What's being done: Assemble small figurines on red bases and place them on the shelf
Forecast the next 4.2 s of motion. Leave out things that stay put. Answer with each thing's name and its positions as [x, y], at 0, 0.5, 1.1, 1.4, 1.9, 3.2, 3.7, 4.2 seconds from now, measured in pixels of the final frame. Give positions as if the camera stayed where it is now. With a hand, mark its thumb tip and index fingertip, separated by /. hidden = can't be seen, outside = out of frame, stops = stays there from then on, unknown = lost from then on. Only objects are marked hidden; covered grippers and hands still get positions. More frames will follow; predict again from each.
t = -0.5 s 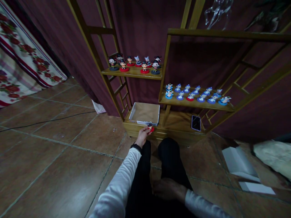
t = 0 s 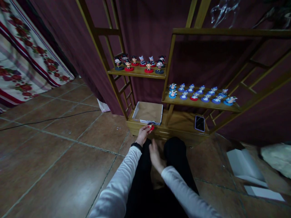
left hand: [152, 128]/[151, 127] [154, 128]/[152, 127] [153, 128]/[152, 126] [154, 128]/[153, 127] [157, 128]/[155, 127] stops
right hand: [153, 148]/[156, 142] [154, 153]/[150, 151] [157, 153]/[154, 154] [162, 129]/[161, 127] [157, 127]/[157, 126] stops

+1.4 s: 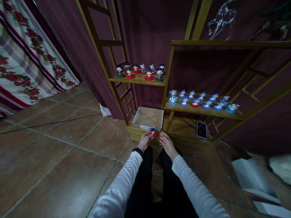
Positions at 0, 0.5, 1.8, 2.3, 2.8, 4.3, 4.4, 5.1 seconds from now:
left hand: [154, 135]/[153, 133] [157, 135]/[155, 133] [157, 134]/[155, 133] [156, 134]/[155, 134] [157, 136]/[157, 133] [158, 135]/[158, 135] stops

